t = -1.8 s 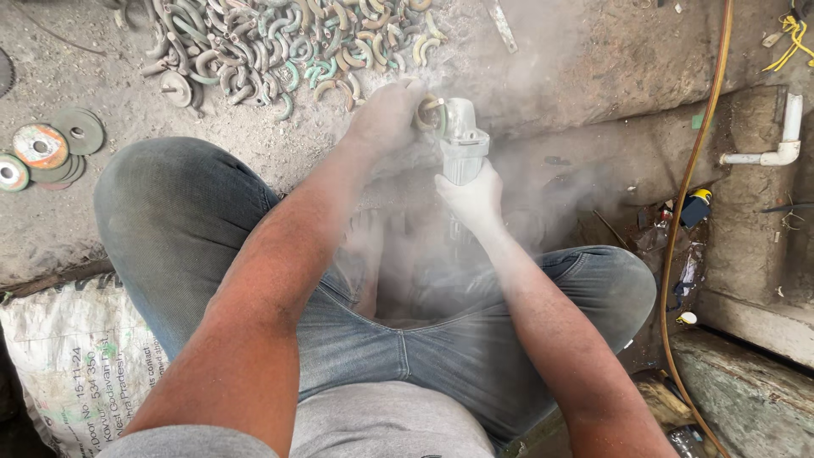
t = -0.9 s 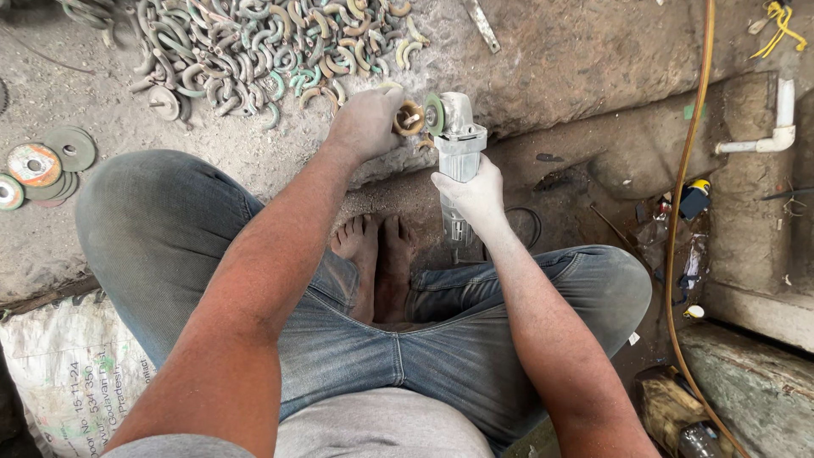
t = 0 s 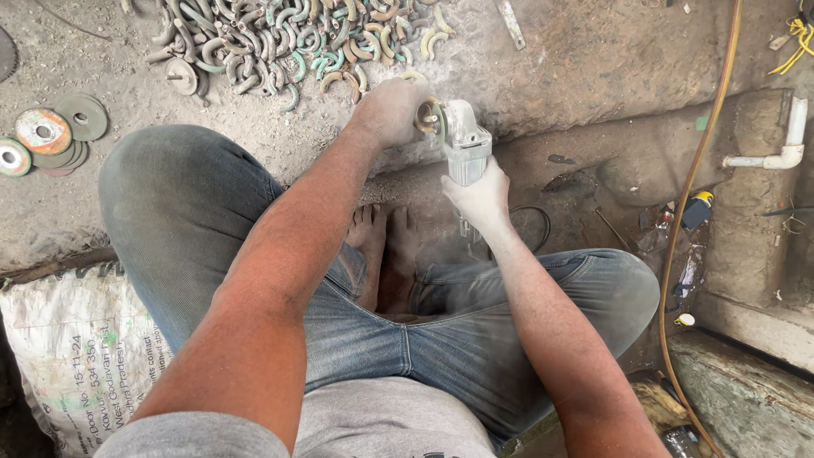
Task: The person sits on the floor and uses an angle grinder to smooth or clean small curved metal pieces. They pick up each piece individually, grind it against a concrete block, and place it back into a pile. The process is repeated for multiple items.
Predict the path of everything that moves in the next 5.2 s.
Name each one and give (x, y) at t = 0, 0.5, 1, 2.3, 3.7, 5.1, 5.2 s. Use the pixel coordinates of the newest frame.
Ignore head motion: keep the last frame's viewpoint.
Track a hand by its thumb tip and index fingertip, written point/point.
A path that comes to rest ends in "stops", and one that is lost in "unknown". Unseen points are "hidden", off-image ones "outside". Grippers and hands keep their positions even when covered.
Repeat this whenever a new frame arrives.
angle grinder with green disc: (466, 153) (467, 151) (480, 141) (462, 155) (455, 147) stops
small brownish metal coil: (427, 116) (423, 110) (420, 95) (423, 107) (412, 101) stops
left hand: (417, 137)/(418, 112) (419, 127)/(417, 104) (405, 115)/(407, 84) (413, 124)/(411, 101) (404, 118)/(414, 102) (401, 116)/(401, 97) (401, 113)/(407, 95)
right hand: (443, 178)/(468, 159) (448, 173)/(472, 155) (455, 157)/(474, 144) (440, 179)/(458, 165) (435, 172)/(451, 158) stops

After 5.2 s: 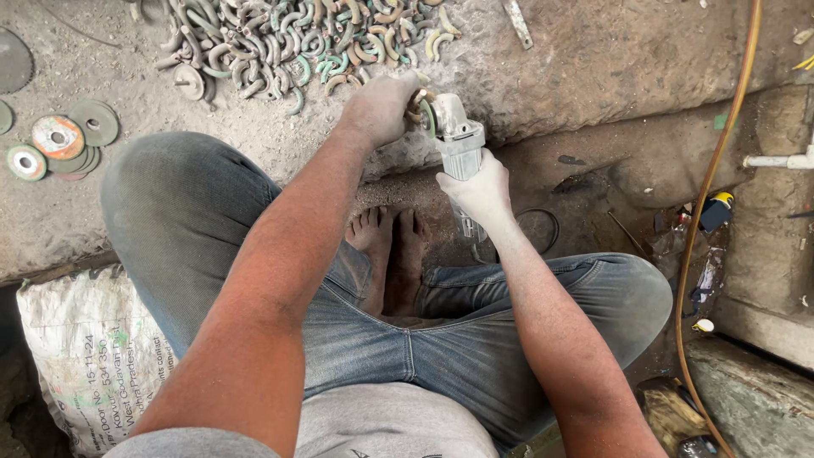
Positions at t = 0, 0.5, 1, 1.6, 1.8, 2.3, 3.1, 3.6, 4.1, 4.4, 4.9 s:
angle grinder with green disc: (460, 150) (459, 149) (492, 143) (463, 153) (458, 153) (458, 153) (471, 149) (461, 150) (460, 147) (455, 150) (474, 144)
left hand: (408, 117)/(413, 99) (410, 122)/(421, 91) (397, 122)/(430, 88) (407, 123)/(411, 97) (402, 115)/(412, 94) (404, 125)/(416, 97) (411, 122)/(413, 94) (408, 128)/(408, 98) (408, 122)/(406, 99) (404, 124)/(409, 99) (410, 122)/(404, 93)
right hand: (439, 177)/(461, 159) (438, 170)/(463, 153) (464, 157)/(483, 145) (443, 177)/(459, 161) (437, 179)/(455, 164) (437, 176)/(455, 158) (449, 173)/(465, 159) (439, 176)/(453, 160) (435, 172)/(447, 155) (435, 172)/(450, 157) (450, 162)/(464, 152)

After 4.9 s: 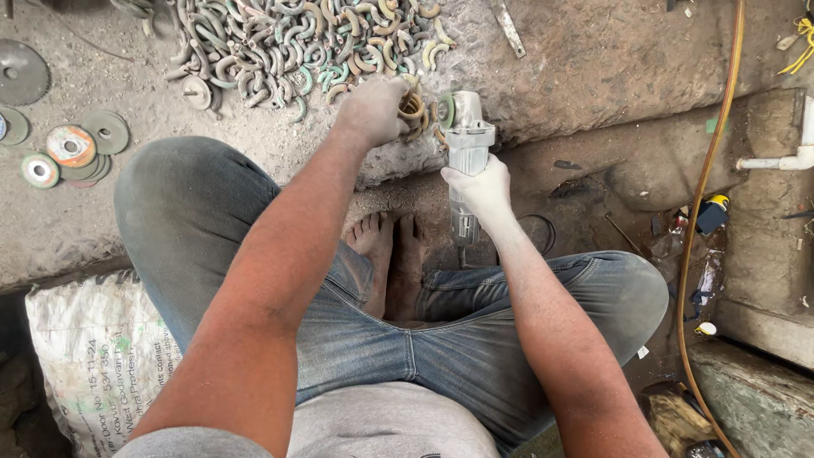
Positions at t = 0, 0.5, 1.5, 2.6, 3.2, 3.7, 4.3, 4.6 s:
left hand: (406, 133)/(400, 106) (407, 130)/(408, 110) (406, 133)/(414, 116) (414, 131)/(412, 119) (404, 122)/(408, 111) (402, 124)/(410, 110) (407, 134)/(402, 109) (401, 125)/(411, 107)

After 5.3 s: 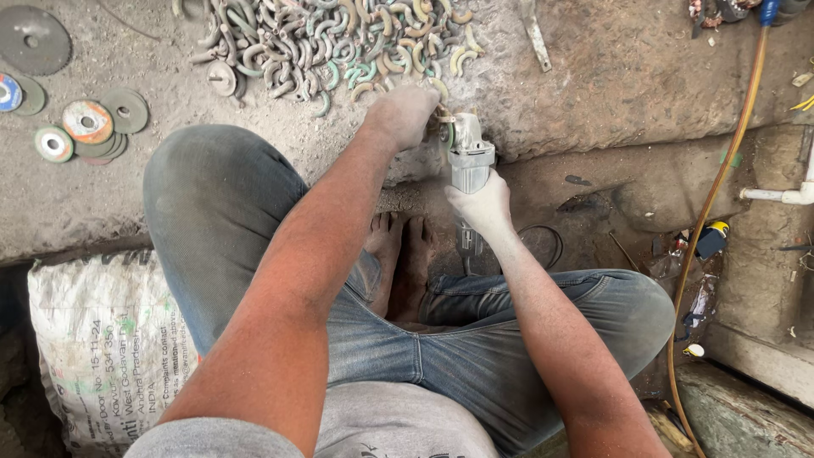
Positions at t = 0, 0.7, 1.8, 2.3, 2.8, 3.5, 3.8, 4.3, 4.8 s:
angle grinder with green disc: (469, 169) (466, 169) (536, 140) (631, 165) (628, 161) (614, 151) (616, 149) (615, 140) (604, 136)
small brownish metal coil: (439, 122) (437, 120) (365, 31) (307, 55) (307, 55) (307, 55) (307, 55) (354, 66) (402, 78)
bunch of curved brown metal offcuts: (459, 140) (459, 140) (459, 140) (462, 132) (463, 111) (465, 78) (466, 63) (471, 39) (471, 39)
left hand: (413, 128)/(421, 118) (414, 136)/(423, 115) (376, 44)/(335, 17) (452, 170)/(474, 169) (451, 127)/(466, 99) (378, 97)/(399, 85) (429, 111)/(472, 101) outside (314, 41)/(296, 29)
right hand: (448, 190)/(467, 175) (446, 189)/(467, 178) (508, 145)/(518, 137) (617, 146)/(621, 143) (616, 142)/(616, 139) (597, 138)/(599, 136) (591, 143)/(591, 142) (592, 137)/(596, 133) (580, 134)/(581, 132)

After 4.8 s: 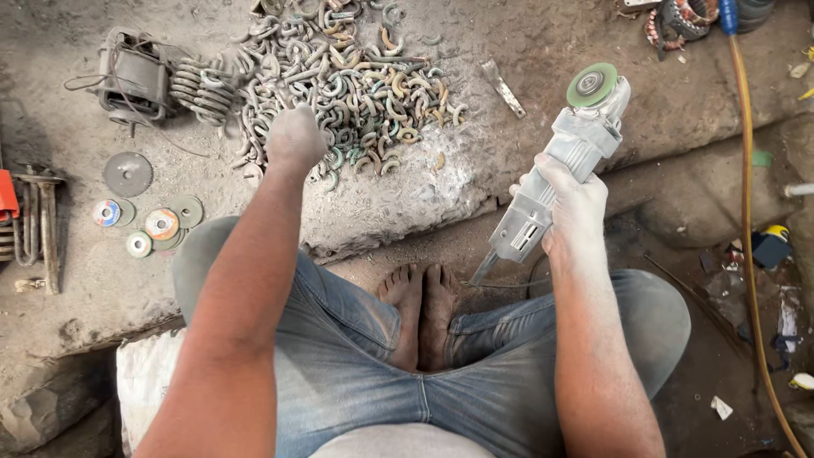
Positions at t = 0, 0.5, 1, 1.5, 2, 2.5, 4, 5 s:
angle grinder with green disc: (566, 158) (546, 177) (491, 200) (479, 208) (479, 209) (474, 209) (474, 198) (468, 205)
small brownish metal coil: (382, 146) (423, 146) (425, 160) (429, 163) (425, 168) stops
left hand: (320, 132)/(307, 127) (424, 162)/(417, 141) (424, 193)/(420, 157) (428, 185)/(427, 162) (423, 188)/(425, 158) (418, 187)/(426, 169) (414, 184)/(417, 161) (417, 182)/(424, 166)
right hand: (542, 161)/(546, 158) (520, 178)/(525, 175) (470, 212)/(476, 206) (463, 226)/(475, 213) (462, 227)/(473, 213) (457, 226)/(472, 212) (458, 217)/(469, 205) (453, 224)/(472, 209)

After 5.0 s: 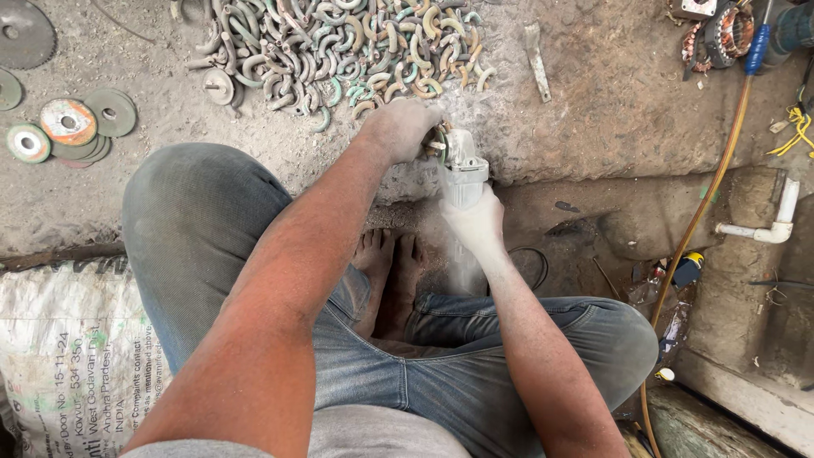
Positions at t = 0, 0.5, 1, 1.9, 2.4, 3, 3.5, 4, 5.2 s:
angle grinder with green disc: (463, 183) (464, 185) (544, 161) (577, 178) (582, 179) (575, 179) (578, 178) (572, 177) (571, 181)
small brownish metal coil: (436, 137) (435, 134) (419, 133) (387, 132) (387, 132) (387, 132) (387, 132) (385, 136) hidden
left hand: (416, 145)/(428, 128) (420, 143)/(425, 130) (390, 91)/(386, 68) (436, 138)/(432, 135) (420, 20)/outside (417, 118)/(400, 122) (436, 133)/(431, 142) (393, 114)/(392, 112) (362, 187)/(365, 165)
right hand: (443, 200)/(464, 188) (443, 202)/(469, 190) (514, 167)/(526, 159) (549, 175)/(554, 174) (555, 175)/(559, 172) (549, 174)/(554, 170) (553, 173)/(556, 168) (547, 173)/(552, 170) (544, 175)/(553, 172)

